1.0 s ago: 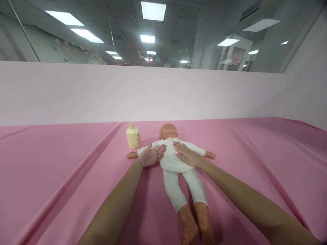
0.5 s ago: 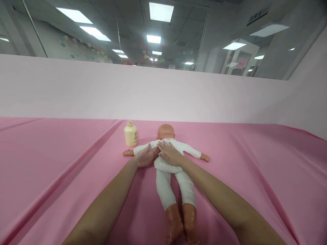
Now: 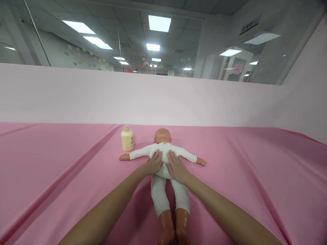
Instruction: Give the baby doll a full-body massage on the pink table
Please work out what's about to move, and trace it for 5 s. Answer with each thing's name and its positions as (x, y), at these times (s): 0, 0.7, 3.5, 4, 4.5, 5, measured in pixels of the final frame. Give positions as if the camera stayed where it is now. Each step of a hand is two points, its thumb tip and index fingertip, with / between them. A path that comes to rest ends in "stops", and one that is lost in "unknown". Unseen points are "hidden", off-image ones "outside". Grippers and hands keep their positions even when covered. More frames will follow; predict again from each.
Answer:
left hand: (161, 161)/(163, 153) (165, 161)/(163, 152) (161, 153)/(160, 155) unknown
right hand: (167, 163)/(168, 153) (171, 168)/(173, 157) unknown

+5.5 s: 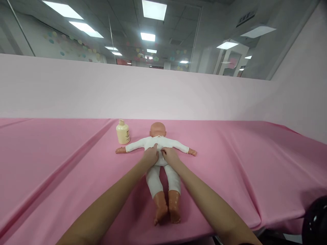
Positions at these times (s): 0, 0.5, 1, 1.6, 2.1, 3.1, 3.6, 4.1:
left hand: (157, 151)/(157, 146) (159, 143)/(157, 144) (158, 147)/(157, 143) (158, 153)/(158, 153) (158, 150)/(159, 148) (158, 145)/(159, 142) (158, 150)/(160, 152) (155, 148)/(155, 145)

